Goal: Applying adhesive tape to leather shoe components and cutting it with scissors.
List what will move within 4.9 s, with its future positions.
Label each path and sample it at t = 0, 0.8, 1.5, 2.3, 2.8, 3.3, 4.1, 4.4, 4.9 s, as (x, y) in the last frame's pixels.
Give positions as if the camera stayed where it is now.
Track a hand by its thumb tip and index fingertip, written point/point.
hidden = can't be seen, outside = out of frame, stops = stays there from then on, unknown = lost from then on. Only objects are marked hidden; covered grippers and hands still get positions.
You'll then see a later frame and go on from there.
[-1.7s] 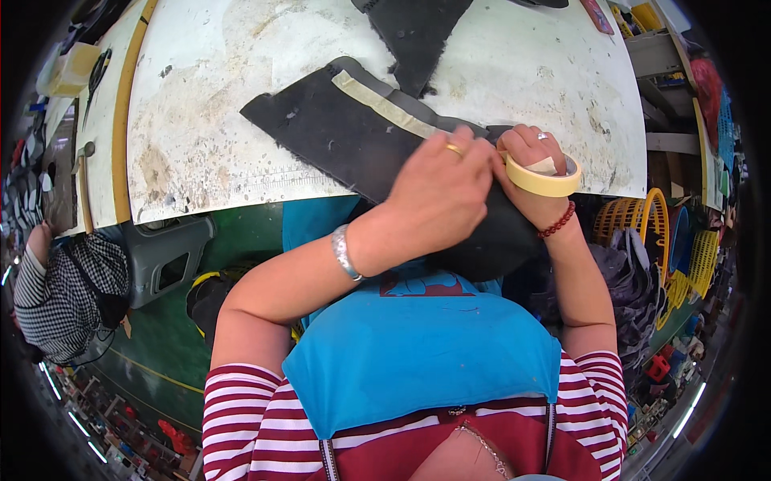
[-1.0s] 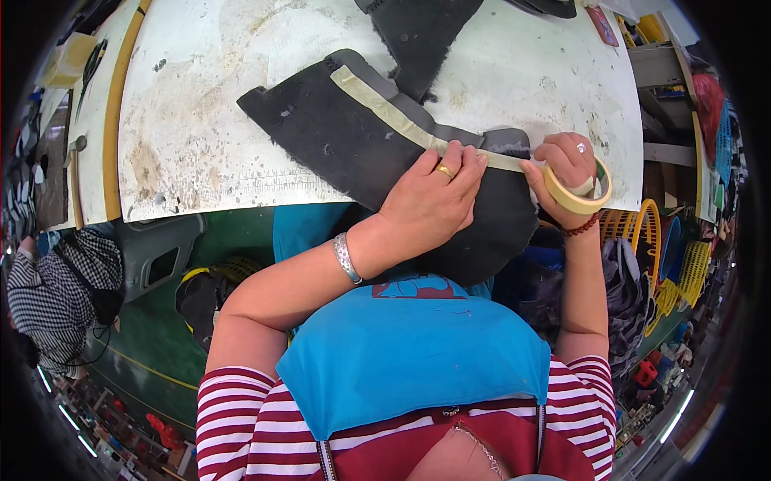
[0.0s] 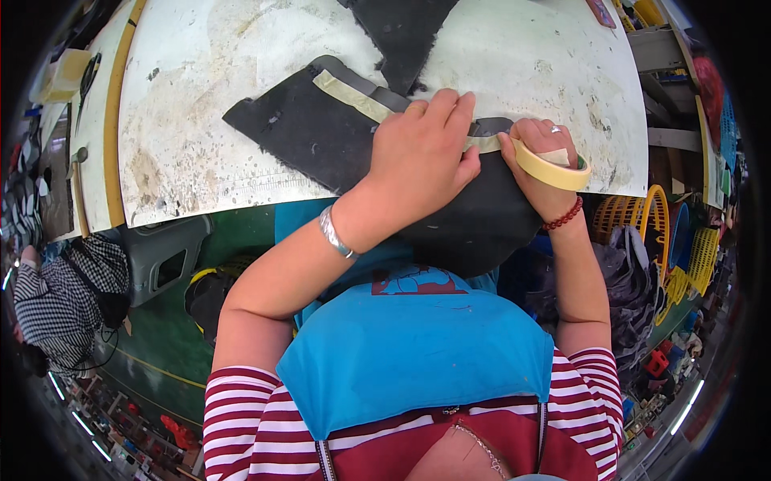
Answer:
roll of cream adhesive tape: (552, 166) (544, 170) (548, 173) (544, 174) (544, 176) (544, 175) (543, 169) (543, 168) (544, 188)
left hand: (466, 161)/(465, 121) (455, 124)/(461, 109) (470, 136)/(464, 126) (471, 125)/(483, 111) (463, 121)/(475, 113) (467, 116)/(482, 107) (481, 139)/(491, 114) (491, 130)/(472, 126) (476, 136)/(469, 127)
right hand: (502, 138)/(516, 143) (496, 134)/(510, 140) (502, 138)/(512, 143) (501, 139)/(510, 141) (501, 138)/(511, 140) (501, 137)/(510, 139) (499, 135)/(509, 135) (499, 136)/(507, 134) (493, 149)/(494, 145)

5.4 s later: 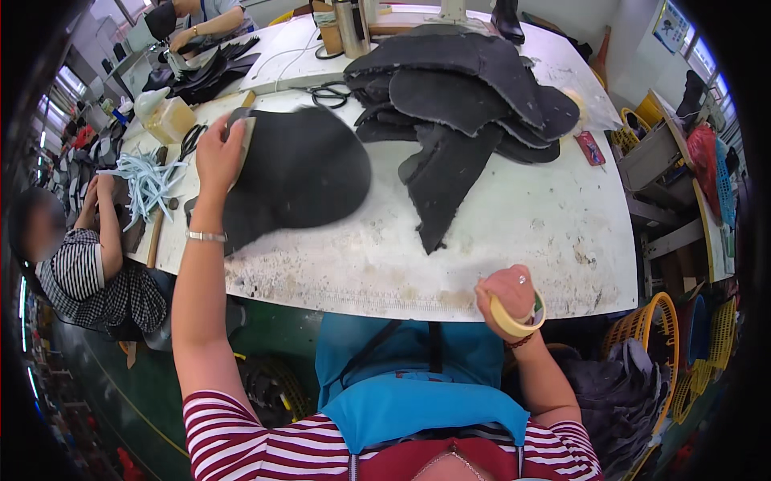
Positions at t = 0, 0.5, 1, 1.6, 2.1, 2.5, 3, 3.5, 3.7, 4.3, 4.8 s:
roll of cream adhesive tape: (517, 314) (521, 317) (558, 271) (502, 170) (525, 190) (577, 216) (562, 224) (550, 230) (564, 222) (614, 291) (498, 294)
black leather boot panel: (452, 168) (475, 181) (460, 223) (482, 242) (478, 203) (511, 167) (465, 252) (431, 236) (440, 238) (472, 294) (469, 290)
stack of black leather panels: (458, 94) (458, 94) (465, 138) (454, 153) (457, 117) (437, 118) (457, 163) stops
left hand: (251, 124)/(243, 121) (453, 175)/(453, 146) (430, 218)/(440, 204) (450, 291)/(451, 280) (459, 219)/(460, 207) (489, 133)/(494, 133) (422, 245)/(453, 216) (347, 248)/(359, 225) (385, 247)/(403, 212) (465, 331)/(492, 297) (464, 279)/(465, 284)
right hand: (481, 290)/(484, 287) (489, 295)/(492, 292) (525, 237)/(529, 236) (460, 169)/(466, 168) (480, 182)/(485, 178) (533, 182)/(535, 179) (451, 175)/(452, 157) (508, 212)/(503, 193) (525, 202)/(522, 183) (579, 254)/(574, 245) (469, 285)/(463, 271)

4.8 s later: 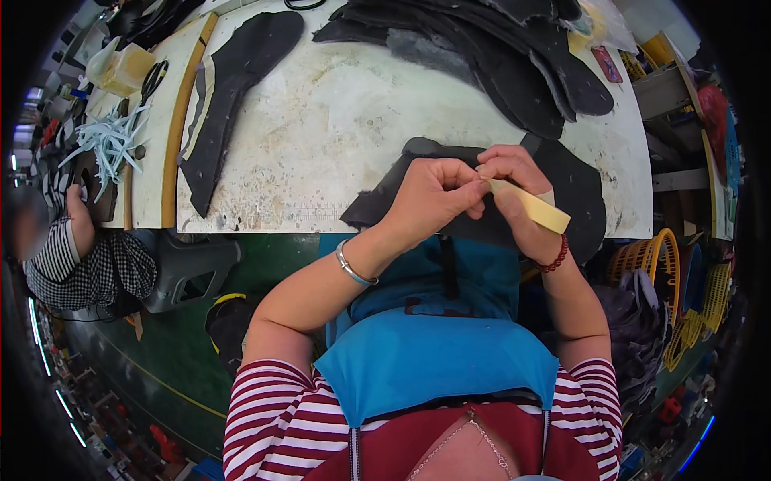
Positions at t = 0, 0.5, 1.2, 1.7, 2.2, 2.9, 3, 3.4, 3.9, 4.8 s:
roll of cream adhesive tape: (530, 207) (577, 192) (500, 181) (494, 183) (487, 185) (515, 172) (523, 190) (522, 181) (500, 200) (537, 200)
black leather boot panel: (494, 202) (494, 202) (478, 202) (475, 202) (474, 201) (473, 200) (473, 200) (477, 201) (461, 199) (466, 214)
left hand: (485, 187)/(486, 194) (423, 179)/(424, 192) (427, 194)/(421, 176) (417, 194)/(421, 177) (417, 203)/(422, 188) (423, 206)/(429, 189) (424, 207)/(432, 187) (441, 210)/(448, 171) (438, 212)/(450, 173) (436, 222)/(459, 183)
right hand: (497, 195)/(484, 178) (522, 175)/(529, 166) (444, 165)/(451, 173) (441, 163)/(449, 168) (436, 162)/(444, 168) (460, 151)/(467, 129) (468, 170)/(479, 162) (473, 165)/(486, 162) (460, 177)/(460, 144) (495, 190)/(503, 186)

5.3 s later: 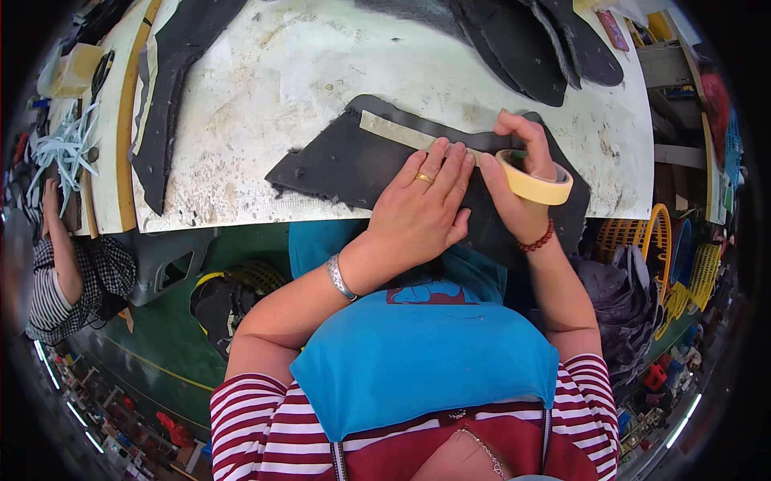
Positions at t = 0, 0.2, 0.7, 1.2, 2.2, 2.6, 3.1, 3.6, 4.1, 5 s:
roll of cream adhesive tape: (534, 178) (564, 190) (569, 179) (562, 188) (595, 189) (581, 196) (588, 192) (591, 170) (585, 199) (580, 193)
left hand: (456, 212)/(467, 158) (455, 212)/(465, 157) (456, 211)/(481, 165) (457, 203)/(480, 163) (475, 214)/(490, 170) (475, 214)/(492, 170) (474, 215)/(492, 171) (475, 215)/(493, 171) (475, 216)/(493, 173) (487, 209)/(503, 168)
right hand: (479, 162)/(493, 122) (506, 165)/(513, 142) (519, 165)/(530, 165) (514, 168)/(526, 171) (543, 170)/(561, 147) (533, 175)/(538, 166) (537, 174)/(544, 181) (536, 156)/(544, 166) (537, 172)/(540, 188) (532, 170)/(550, 179)

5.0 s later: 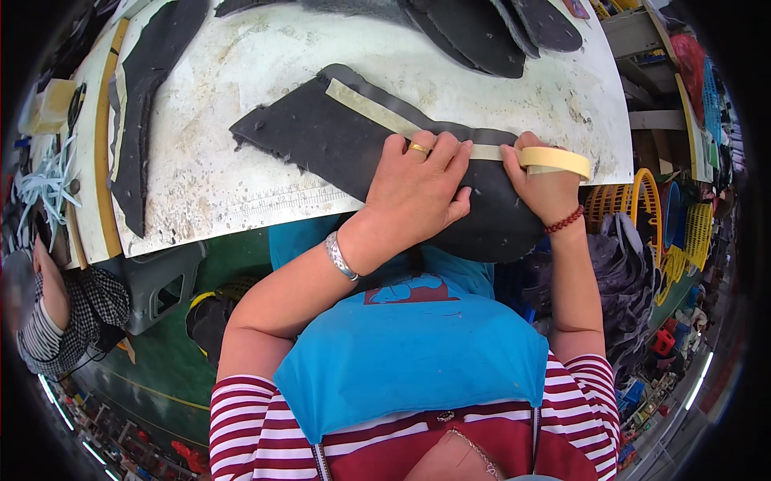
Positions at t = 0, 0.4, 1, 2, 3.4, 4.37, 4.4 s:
roll of cream adhesive tape: (554, 162) (547, 170) (530, 190) (505, 133) (460, 39) (494, 147) (491, 146)
black leather boot panel: (392, 162) (396, 159) (366, 177) (122, 116) stops
black leather boot panel: hidden hidden hidden hidden outside (443, 171) (443, 171)
grey fur-lined boot panel: hidden hidden hidden hidden outside (351, 59) (351, 59)
left hand: (459, 191)/(469, 147) (487, 159)/(475, 136) (468, 153)/(452, 149) unknown
right hand: (502, 146)/(522, 153) (501, 149)/(515, 155) (481, 155)/(487, 153) (452, 110)/(456, 103) (411, 40)/(413, 48) (488, 139)/(437, 136) (481, 142)/(434, 135)

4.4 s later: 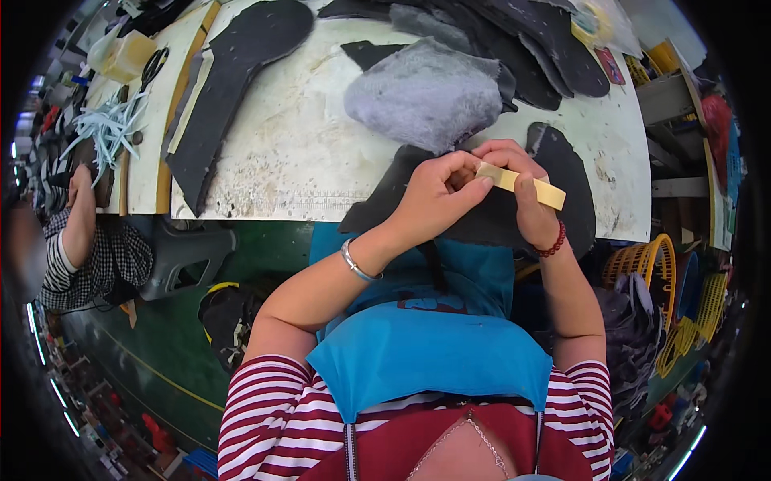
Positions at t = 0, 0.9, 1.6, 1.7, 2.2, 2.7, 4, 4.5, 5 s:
roll of cream adhesive tape: (524, 185) (522, 194) (505, 198) (503, 199) (527, 169) (537, 188) (567, 209) (543, 214) (540, 218)
black leather boot panel: (482, 202) (471, 205) (466, 206) (465, 207) (474, 204) (474, 208) (459, 215) (442, 207) (417, 200)
left hand: (486, 184)/(488, 178) (423, 188)/(416, 198) (418, 172)/(409, 181) (409, 171)/(401, 179) (433, 210)/(439, 178) (438, 216)/(454, 182) (458, 220)/(481, 186) (440, 203)/(470, 177) (450, 221)/(468, 189)
right hand: (517, 178)/(480, 171) (468, 188)/(477, 188) (459, 175)/(468, 176) (459, 175)/(468, 177) (477, 153)/(478, 138) (496, 178)/(491, 155) (521, 189)/(529, 189) (501, 195)/(514, 196) (494, 202)/(508, 176)

